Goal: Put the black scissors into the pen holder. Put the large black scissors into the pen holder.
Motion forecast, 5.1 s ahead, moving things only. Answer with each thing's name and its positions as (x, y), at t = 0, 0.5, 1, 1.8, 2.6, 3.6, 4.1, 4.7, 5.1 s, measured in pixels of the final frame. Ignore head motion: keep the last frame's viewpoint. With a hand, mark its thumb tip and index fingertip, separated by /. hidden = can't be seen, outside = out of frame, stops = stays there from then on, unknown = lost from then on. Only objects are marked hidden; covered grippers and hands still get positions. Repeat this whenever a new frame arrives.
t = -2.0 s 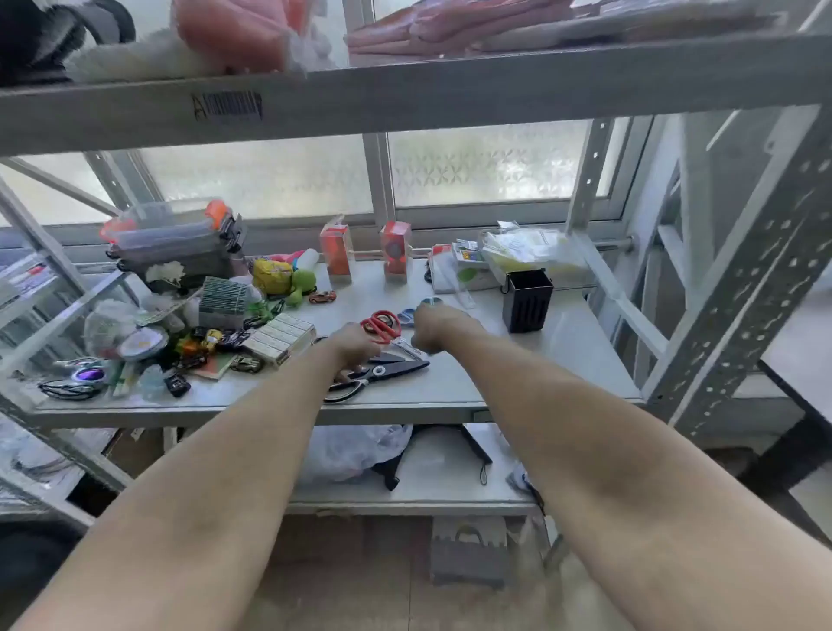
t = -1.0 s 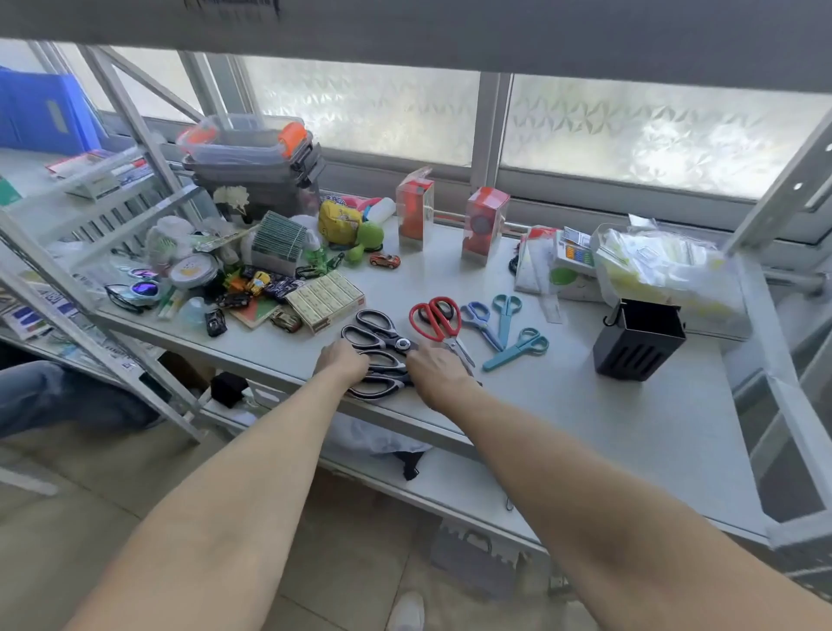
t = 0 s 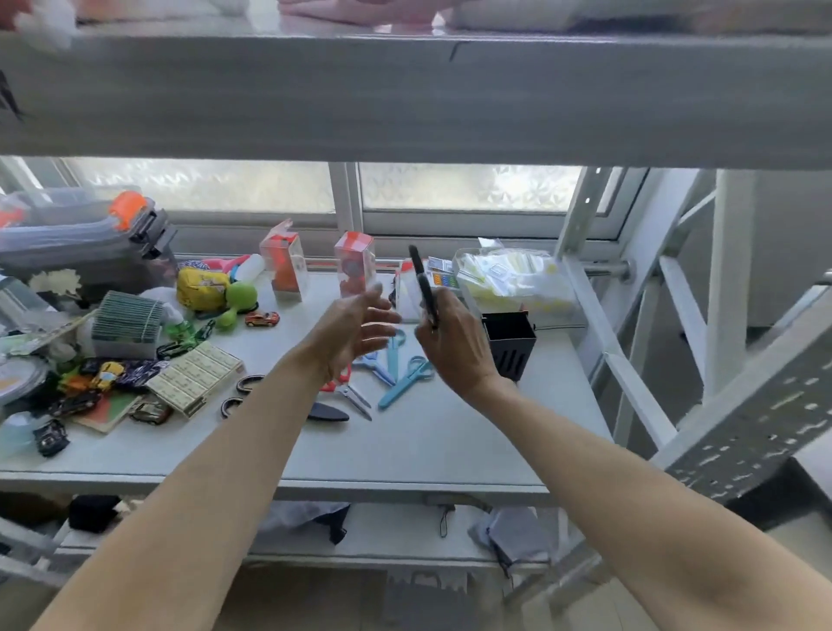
black scissors with white-trimmed handles: (426, 293) (519, 284) (486, 312) hidden (477, 321) stops
large black scissors: (307, 410) (307, 410) (307, 410) (307, 410) (267, 394) (417, 350) (535, 292) (484, 319) (487, 323)
left hand: (385, 287)/(397, 311) (489, 356)/(473, 311) (486, 354)/(482, 320) (462, 359)/(454, 330) (240, 405)/(241, 407) (398, 313)/(406, 340) (486, 357)/(475, 325) (489, 348)/(485, 340) (448, 351)/(446, 324)
right hand: (430, 320)/(433, 312) (501, 301)/(503, 303) (484, 324)/(493, 320) (466, 263)/(466, 273) (325, 407)/(317, 398) (409, 382)/(411, 375) (512, 302)/(513, 297) (505, 333)/(497, 329) (530, 306)/(521, 301)

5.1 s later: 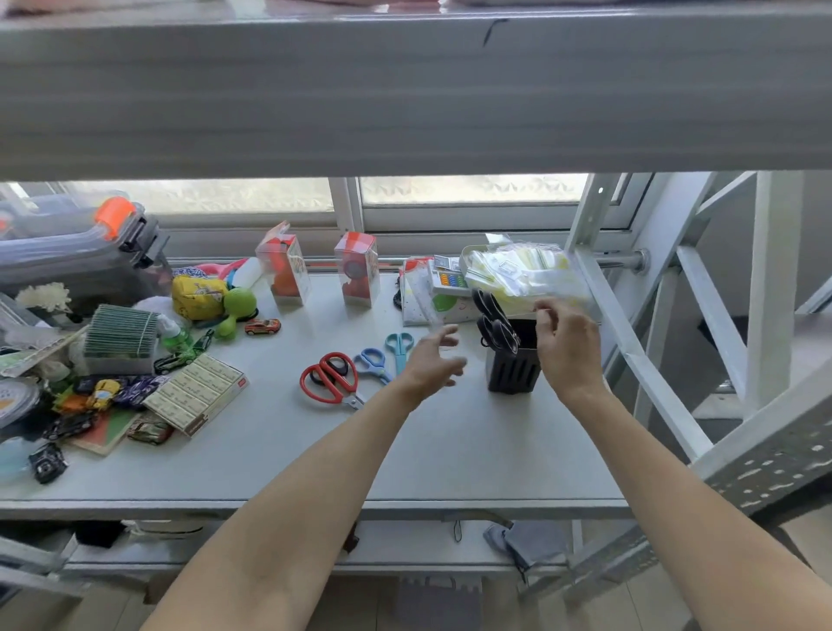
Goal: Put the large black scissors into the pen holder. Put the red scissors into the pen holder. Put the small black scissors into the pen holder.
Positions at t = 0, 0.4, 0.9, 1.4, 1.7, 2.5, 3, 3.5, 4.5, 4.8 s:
red scissors: (335, 385) (335, 385) (336, 381) (427, 382) (586, 342) (514, 317) stops
small black scissors: (334, 379) (334, 379) (334, 379) (334, 379) (334, 379) (334, 379) (334, 379) (336, 376) (473, 391) (604, 317)
left hand: (461, 358)/(457, 329) (292, 374)/(275, 368) (317, 368)/(313, 376) (394, 326)/(391, 350) (458, 351)/(455, 336) (513, 352)/(506, 339) (467, 353)/(463, 326) (312, 371)/(303, 355) (419, 326)/(424, 338) (496, 362)/(490, 334)
right hand: (549, 310)/(539, 304) (442, 407)/(434, 414) (364, 413)/(359, 391) (413, 381)/(410, 373) (542, 336)/(541, 331) (520, 353)/(517, 337) (543, 369)/(535, 358) (357, 401)/(350, 385) (461, 390)/(463, 385) (582, 313)/(585, 319)

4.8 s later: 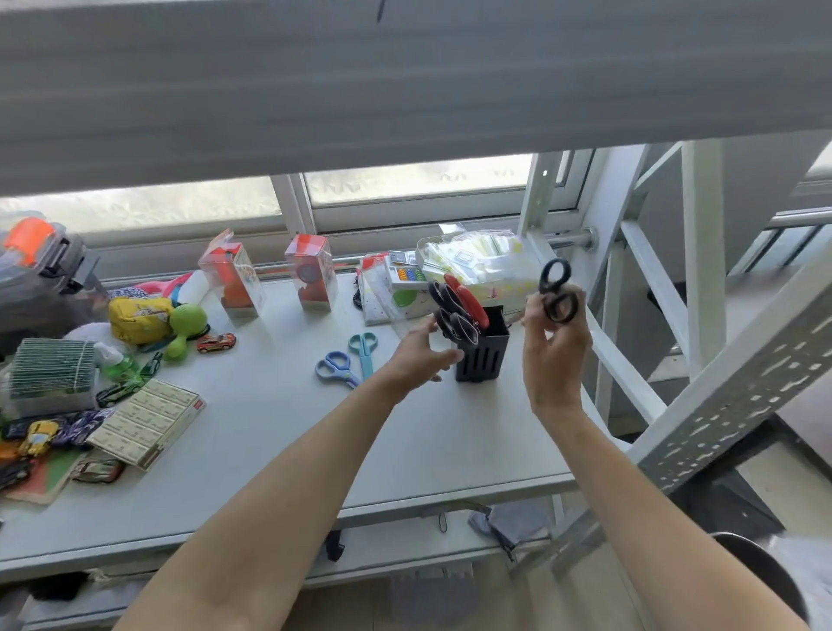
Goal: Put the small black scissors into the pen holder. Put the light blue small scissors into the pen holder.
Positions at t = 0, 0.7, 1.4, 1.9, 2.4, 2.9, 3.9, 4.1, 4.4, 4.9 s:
small black scissors: (555, 297) (486, 291) (489, 293) (488, 308) (483, 302) stops
light blue small scissors: (372, 381) (372, 381) (372, 381) (372, 381) (372, 381) (372, 381) (394, 394) (399, 396) (431, 394) (560, 296)
left hand: (459, 353)/(451, 325) (471, 346)/(470, 337) (471, 347)/(469, 336) (471, 346)/(466, 338) (365, 350)/(373, 328) (318, 365)/(320, 345) (381, 382)/(386, 380) (393, 377)/(394, 381) (409, 357)/(416, 388) (472, 356)/(467, 337)
right hand: (534, 295)/(537, 301) (488, 283)/(486, 291) (494, 287)/(499, 304) (487, 297)/(496, 342) (455, 320)/(437, 341) (386, 373)/(396, 355) (411, 390)/(411, 381) (399, 402)/(406, 387) (430, 407)/(432, 392) (551, 288)/(567, 291)

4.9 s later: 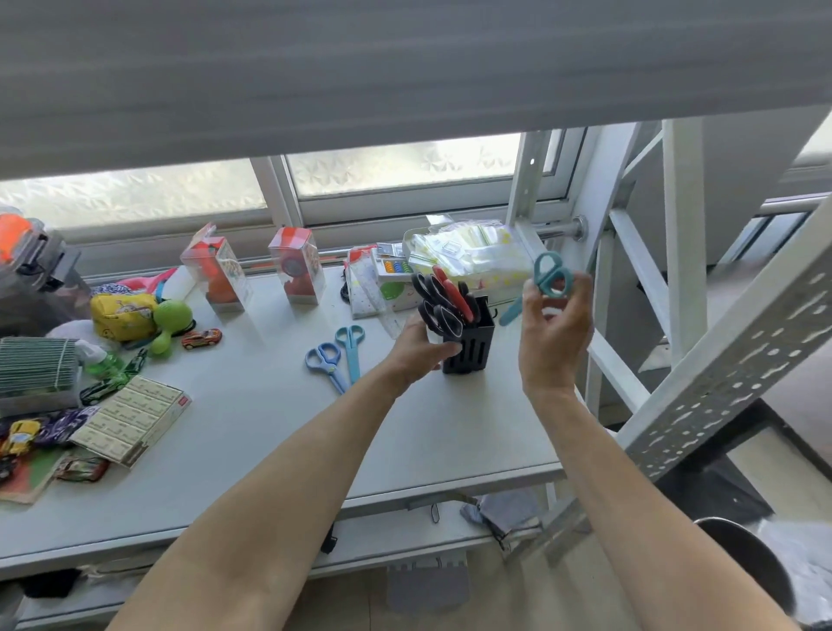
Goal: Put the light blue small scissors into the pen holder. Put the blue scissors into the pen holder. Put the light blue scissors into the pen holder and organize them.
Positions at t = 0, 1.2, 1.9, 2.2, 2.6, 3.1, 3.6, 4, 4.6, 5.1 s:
light blue small scissors: (538, 286) (476, 309) stops
blue scissors: (328, 364) (328, 364) (322, 387) (343, 395) (461, 372) (512, 274) (480, 294) (483, 301) stops
light blue scissors: (351, 347) (351, 347) (351, 347) (351, 347) (351, 347) (351, 347) (351, 347) (351, 347) (347, 347) (367, 392)
left hand: (457, 348)/(453, 329) (322, 350)/(317, 326) (311, 369)/(316, 375) (339, 365)/(338, 378) (413, 347)/(408, 334) (456, 340)/(455, 324) (456, 339)/(452, 325) (412, 340)/(402, 310) (323, 361)/(349, 340) (350, 375)/(351, 378)
right hand: (533, 278)/(548, 281) (423, 367)/(417, 374) (358, 404)/(347, 405) (357, 410)/(357, 395) (450, 384)/(454, 370) (499, 279)/(502, 285) (492, 284)/(488, 322) (508, 313)/(501, 323) (354, 380)/(347, 368) (375, 409)/(376, 383)

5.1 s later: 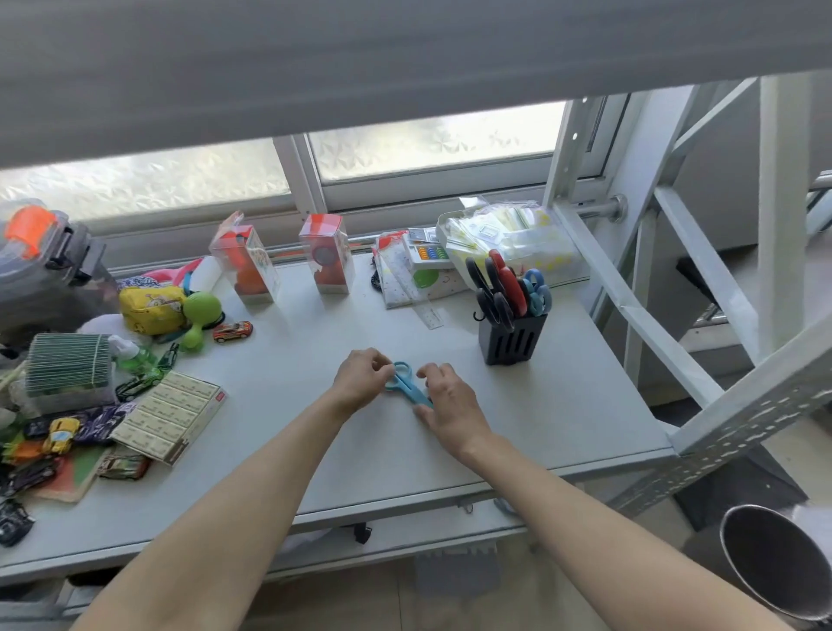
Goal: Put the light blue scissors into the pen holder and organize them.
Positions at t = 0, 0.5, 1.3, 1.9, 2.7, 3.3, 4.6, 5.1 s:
light blue scissors: (408, 385) (491, 403) (600, 260) (595, 268) (605, 300) stops
black slotted pen holder: (511, 333) (511, 333) (511, 333) (511, 333) (502, 336) (501, 337) (491, 343) (490, 345)
left hand: (390, 368)/(390, 371) (459, 332)/(461, 354) (505, 335)/(494, 311) (519, 341)/(503, 291) (522, 320)/(486, 258) (511, 340)/(512, 305) (507, 321)/(488, 269) (515, 328)/(500, 288)
right hand: (418, 403)/(418, 375) (489, 411)/(494, 408) (557, 246)/(556, 276) (534, 276)/(544, 243) (536, 327)/(514, 260) (528, 320)/(513, 266) (504, 316)/(503, 273) (508, 328)/(512, 271)

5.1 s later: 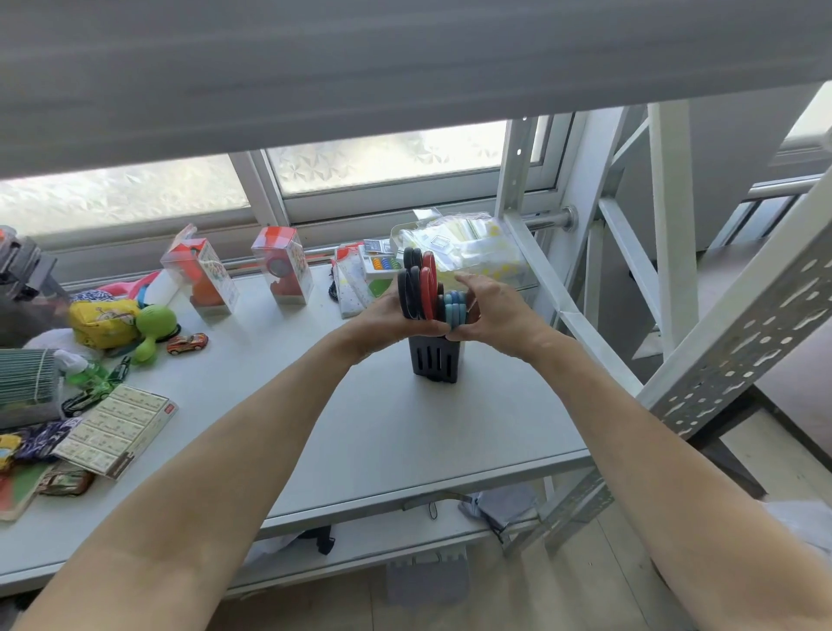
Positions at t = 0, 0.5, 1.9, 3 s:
left hand: (450, 335)/(441, 296) (436, 351)/(435, 310) (439, 298)/(430, 261) (426, 378)/(428, 342)
right hand: (446, 334)/(452, 279) (447, 335)/(445, 286) (438, 334)/(434, 290) (453, 368)/(452, 333)

